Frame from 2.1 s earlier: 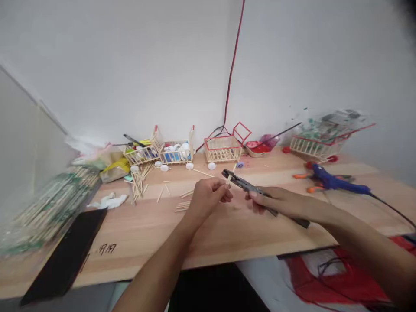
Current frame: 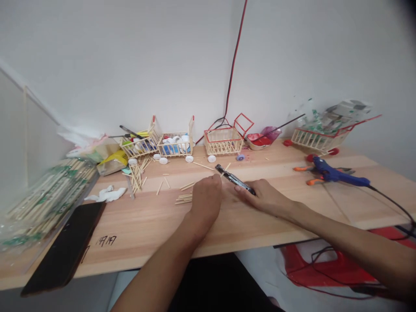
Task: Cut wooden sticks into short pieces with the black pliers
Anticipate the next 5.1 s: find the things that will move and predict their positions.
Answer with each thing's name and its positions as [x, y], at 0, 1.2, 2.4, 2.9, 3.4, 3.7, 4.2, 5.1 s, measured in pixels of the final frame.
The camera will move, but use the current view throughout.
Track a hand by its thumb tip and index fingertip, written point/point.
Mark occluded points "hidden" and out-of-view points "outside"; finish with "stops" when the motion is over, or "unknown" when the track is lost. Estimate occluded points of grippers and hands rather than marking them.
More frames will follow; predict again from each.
black pliers: [238, 182] [233, 176] [240, 155] [242, 153] [241, 153] [249, 151] [254, 151] [244, 154]
wooden stick pair: [222, 173] [218, 170] [197, 172] hidden hidden hidden hidden hidden
medium wooden stick: [203, 166] [203, 166] [203, 166] [206, 166] [213, 168] [230, 168] [237, 173] [230, 168]
left hand: [212, 185]/[215, 187] [211, 177]/[212, 180] [197, 173]/[198, 178] [200, 168]/[201, 172] [209, 165]/[210, 168] [227, 166]/[227, 166] [235, 171]/[239, 170] [234, 173]/[229, 178]
right hand: [234, 189]/[250, 199] [229, 184]/[242, 196] [233, 164]/[243, 176] [235, 162]/[243, 175] [235, 161]/[238, 174] [241, 158]/[234, 169] [239, 162]/[236, 169] [230, 165]/[232, 174]

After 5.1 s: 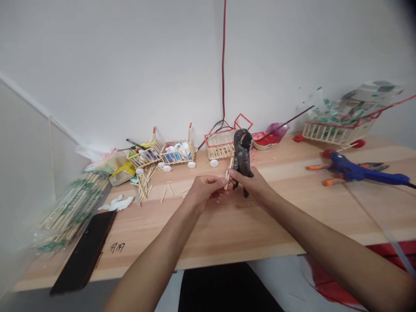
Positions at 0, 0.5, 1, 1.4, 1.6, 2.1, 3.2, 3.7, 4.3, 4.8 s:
black pliers: [242, 158] [243, 158] [249, 155] [247, 156] [241, 160] [245, 157] [242, 183] [240, 183] [233, 179] [226, 180]
medium wooden stick: [229, 172] [231, 176] [234, 171] [233, 173] [230, 175] [221, 164] [227, 166] [228, 167] [225, 168] [219, 170]
left hand: [231, 180]/[229, 184] [233, 185]/[233, 184] [236, 182]/[227, 178] [231, 177]/[230, 181] [234, 181]/[229, 186] [220, 176]/[217, 180] [217, 178]/[219, 183] [216, 180]/[217, 183] [211, 184]/[216, 184] [205, 183]/[210, 182]
right hand: [227, 170]/[232, 180] [227, 172]/[233, 180] [232, 166]/[237, 174] [230, 169]/[235, 178] [226, 174]/[232, 182] [239, 167]/[241, 177] [239, 185]/[243, 200] [236, 186]/[245, 202] [230, 186]/[245, 201] [223, 183]/[242, 198]

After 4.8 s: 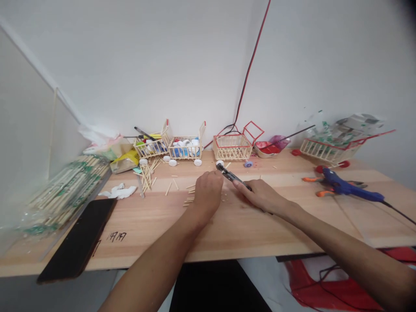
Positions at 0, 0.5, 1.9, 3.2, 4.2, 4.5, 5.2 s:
black pliers: [235, 179] [236, 180] [301, 143] [348, 141] [320, 142] [316, 142] [293, 145]
medium wooden stick: [225, 171] [225, 171] [211, 171] hidden hidden hidden hidden
left hand: [214, 180]/[217, 181] [215, 180]/[218, 181] [207, 173]/[206, 178] [268, 180]/[266, 179] [163, 176]/[164, 177] [165, 190]/[165, 192] [188, 188]/[186, 186]
right hand: [233, 182]/[248, 199] [234, 184]/[249, 199] [309, 148]/[275, 157] [361, 147]/[307, 152] [335, 147]/[288, 154] [330, 148]/[285, 155] [297, 147]/[268, 159]

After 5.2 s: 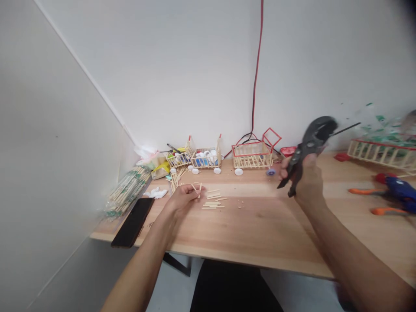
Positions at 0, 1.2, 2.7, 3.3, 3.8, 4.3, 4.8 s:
black pliers: [307, 151] [252, 175] [258, 173] [260, 171] [260, 169] [258, 171] [254, 172]
short wooden stick: [196, 190] [247, 200] [247, 192] [216, 186] hidden hidden hidden
short wooden stick: [198, 189] [198, 189] [198, 189] hidden hidden [200, 188] [232, 187]
left hand: [205, 192]/[204, 190] [258, 195]/[255, 206] [254, 197]/[252, 201] [218, 186]/[220, 190] [202, 182]/[204, 185] [192, 190]/[195, 192] [237, 189]/[230, 190]
right hand: [309, 153]/[283, 166] [243, 189]/[250, 198] [246, 182]/[249, 192] [250, 177]/[249, 185] [250, 176]/[251, 184] [248, 177]/[251, 187] [243, 183]/[242, 186]

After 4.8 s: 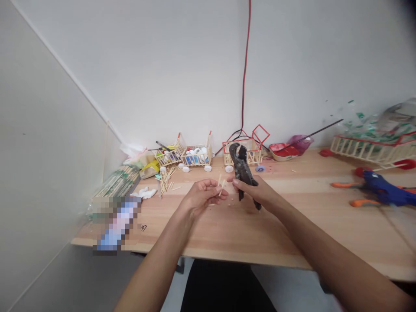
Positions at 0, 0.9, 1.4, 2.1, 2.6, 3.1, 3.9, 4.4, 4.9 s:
short wooden stick: [221, 185] [236, 187] [231, 192] [225, 199] [196, 182] hidden hidden hidden hidden
left hand: [226, 188]/[220, 188] [241, 195]/[240, 193] [238, 197]/[239, 197] [229, 198]/[238, 197] [200, 185]/[203, 185] [201, 190]/[203, 193] [205, 193]/[206, 197] [162, 184]/[160, 181] [157, 193]/[161, 187]
right hand: [232, 181]/[231, 184] [235, 179]/[240, 185] [233, 184]/[239, 192] [235, 192]/[236, 191] [238, 178]/[235, 184] [236, 180]/[231, 187] [238, 179]/[233, 186] [238, 180]/[235, 186] unknown

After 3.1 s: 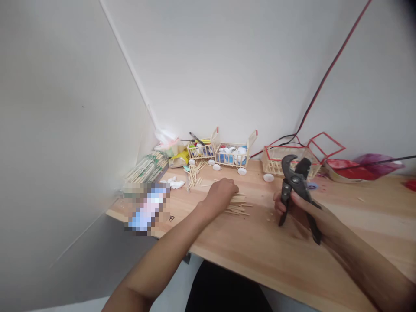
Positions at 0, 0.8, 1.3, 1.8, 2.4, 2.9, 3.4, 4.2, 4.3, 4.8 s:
long wooden stick: hidden hidden hidden [185, 174] [176, 184] [180, 199] stops
small wooden stick piece: hidden hidden hidden hidden hidden hidden hidden [211, 177] [217, 179] [265, 195]
left hand: [233, 192]/[233, 196] [238, 197]/[237, 201] [192, 177]/[189, 173] [185, 185]/[189, 180] [178, 198]/[180, 201] [201, 187]/[201, 180] [188, 176]/[191, 178] [211, 181]/[214, 175] [218, 184]/[220, 175] [271, 200]/[265, 188]

